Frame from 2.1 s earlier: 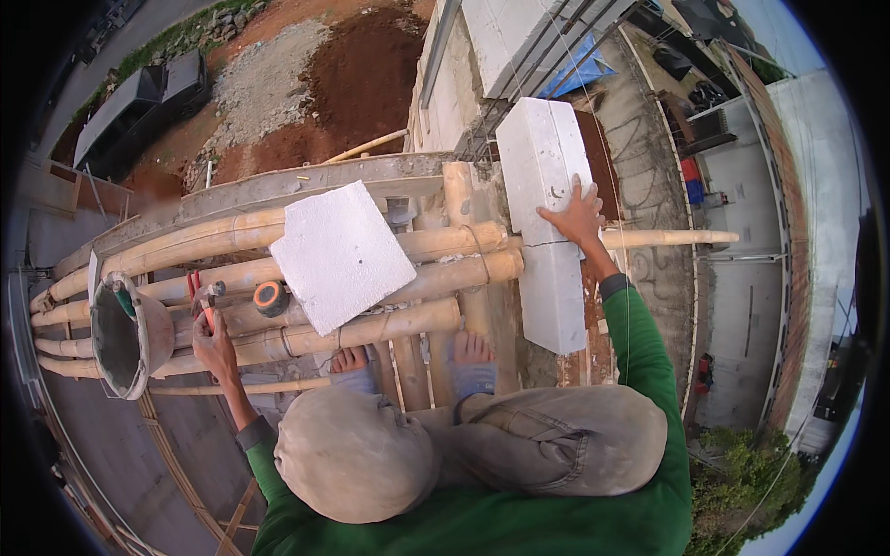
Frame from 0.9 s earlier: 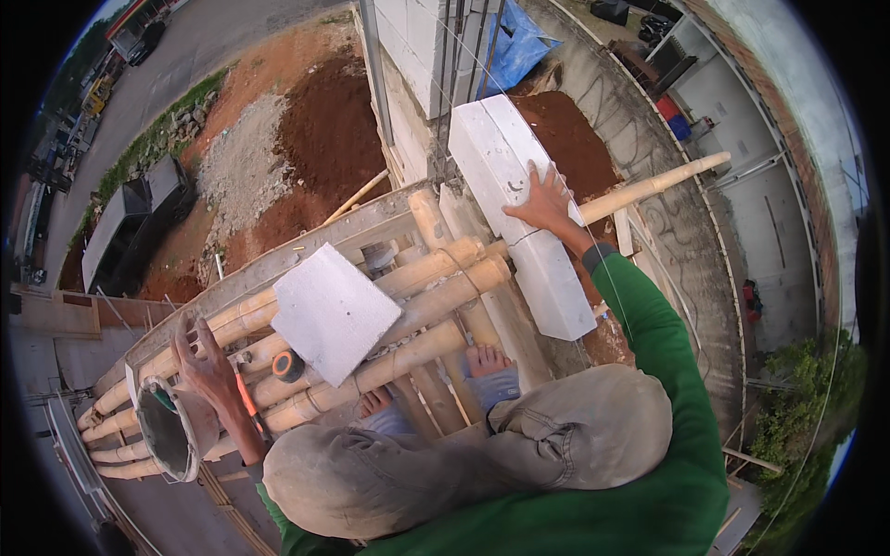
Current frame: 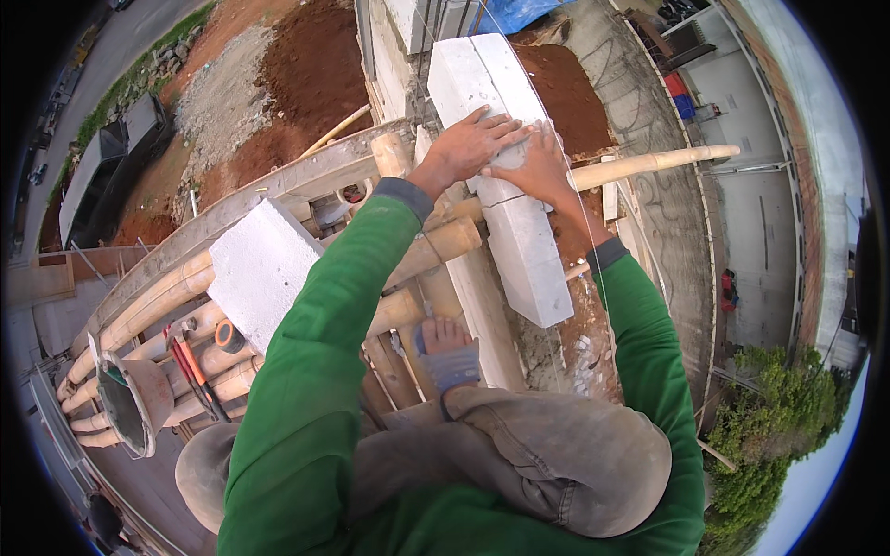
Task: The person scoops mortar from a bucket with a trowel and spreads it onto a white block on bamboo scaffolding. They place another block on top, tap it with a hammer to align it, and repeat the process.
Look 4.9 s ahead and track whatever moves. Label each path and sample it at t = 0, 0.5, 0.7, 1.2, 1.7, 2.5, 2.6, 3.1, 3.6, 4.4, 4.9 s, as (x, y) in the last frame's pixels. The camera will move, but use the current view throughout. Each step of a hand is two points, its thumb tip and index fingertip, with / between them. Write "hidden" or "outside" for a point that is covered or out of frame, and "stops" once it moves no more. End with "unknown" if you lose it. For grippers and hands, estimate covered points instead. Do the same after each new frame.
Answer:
left hand: (487, 160)/(530, 132) (479, 159)/(524, 138) (480, 151)/(526, 137) (482, 149)/(523, 138) (489, 149)/(523, 140) (483, 198)/(544, 156) (484, 204)/(542, 157) (485, 206)/(543, 158) (486, 204)/(542, 157) (487, 208)/(543, 160) (493, 194)/(541, 157)
right hand: (490, 171)/(535, 122) (677, 425)/(635, 392) (552, 391)/(532, 378) (500, 313)/(546, 309) (506, 299)/(533, 296) (507, 294)/(527, 287) (504, 300)/(524, 289) (556, 311)/(554, 298) (577, 297)/(563, 280) (504, 316)/(511, 306) (492, 204)/(552, 149)

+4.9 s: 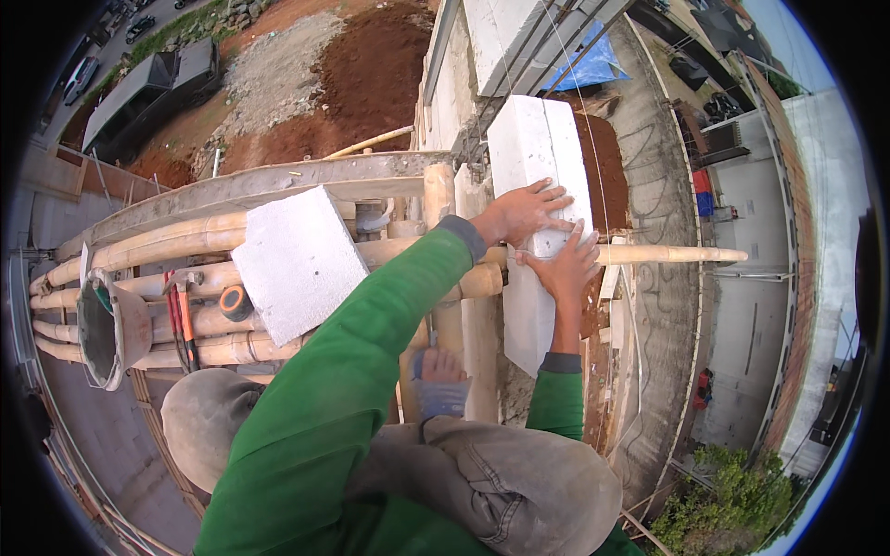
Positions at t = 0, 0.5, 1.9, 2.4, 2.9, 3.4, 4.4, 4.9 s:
left hand: (521, 249)/(573, 227) (562, 207)/(560, 174) (574, 231)/(524, 199) (565, 230)/(525, 223) (570, 232)/(513, 221) (569, 234)/(508, 220) stops
right hand: (518, 258)/(584, 222) (528, 260)/(587, 225) (555, 263)/(599, 227) (537, 257)/(589, 226) (531, 254)/(584, 224) (559, 262)/(586, 235) (594, 244)/(606, 237) (579, 249)/(589, 241)

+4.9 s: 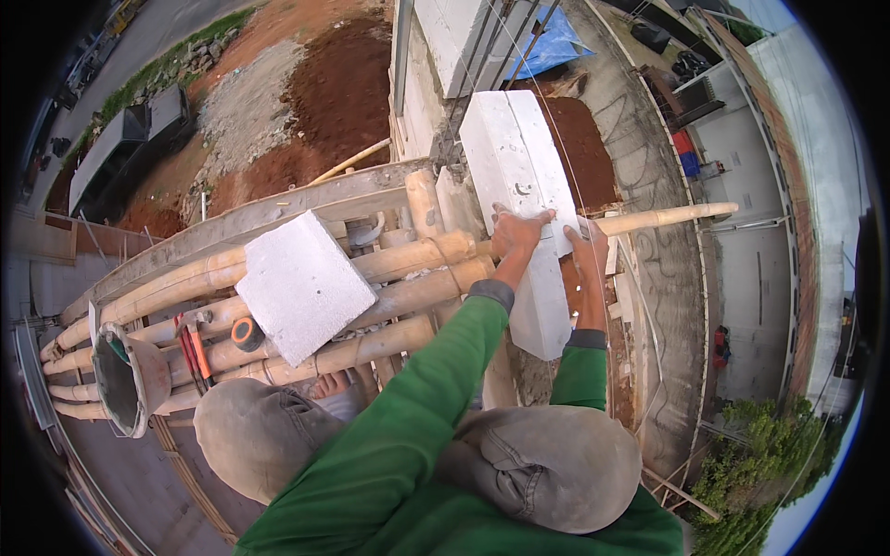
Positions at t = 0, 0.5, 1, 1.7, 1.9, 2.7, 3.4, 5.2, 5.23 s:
round-bladed trowel with green handle: (117, 350) (117, 350) (117, 350) (117, 350) (117, 350) (117, 350) (117, 350) (143, 390) (138, 388)
left hand: (551, 218)/(490, 210) (513, 192)/(502, 202) (503, 206)/(491, 205) (509, 196)/(491, 197) (510, 199)/(491, 201) (509, 196)/(492, 195) (500, 186)/(499, 191) (132, 382)/(125, 390) (129, 382)/(126, 393)
right hand: (565, 228)/(575, 219) (570, 232)/(576, 219) (569, 228)/(574, 220) (556, 188)/(569, 203) (557, 191)/(570, 204) (511, 228)/(572, 199) (519, 221)/(569, 188) (534, 217)/(575, 185) (533, 216)/(574, 185)

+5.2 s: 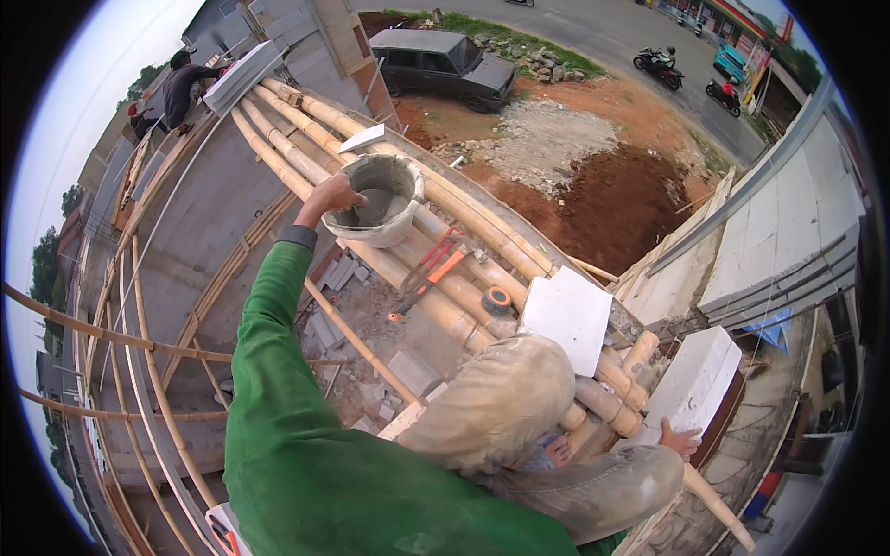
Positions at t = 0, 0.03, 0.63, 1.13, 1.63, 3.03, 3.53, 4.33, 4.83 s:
round-bladed trowel with green handle: (353, 210) (353, 204) (366, 164) (649, 265) (727, 347) (721, 343) (723, 344) (624, 183) (332, 193)
left hand: (361, 198)/(344, 192) (360, 195)/(343, 194) (333, 171)/(339, 190) (630, 248)/(604, 255) (709, 347)/(706, 333) (701, 353)/(697, 342) (704, 354)/(697, 342) (604, 216)/(605, 237) (327, 189)/(315, 203)

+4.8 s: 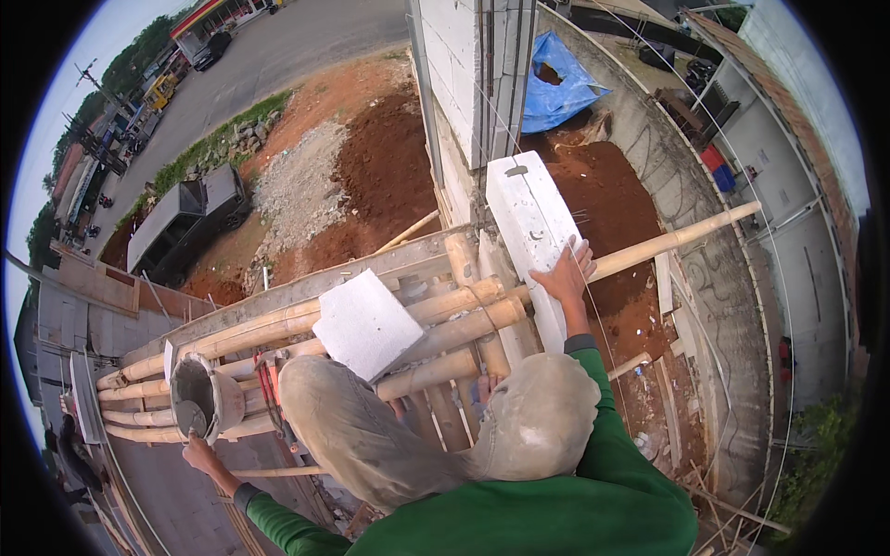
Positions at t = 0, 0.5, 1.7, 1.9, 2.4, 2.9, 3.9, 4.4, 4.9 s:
left hand: (186, 426)/(194, 440) (193, 419)/(196, 429) (478, 264)/(510, 242) (526, 247)/(557, 227) (535, 259)/(564, 244) (522, 256)/(560, 238) (532, 259)/(562, 243) (544, 256)/(567, 243) (537, 252)/(564, 241)
right hand: (532, 274)/(576, 237) (533, 274)/(578, 237) (533, 275)/(577, 236) (531, 275)/(575, 238) (532, 279)/(581, 245) (549, 480)/(554, 465) (552, 448)/(554, 450) (485, 393)/(490, 383) (483, 393)/(486, 380)

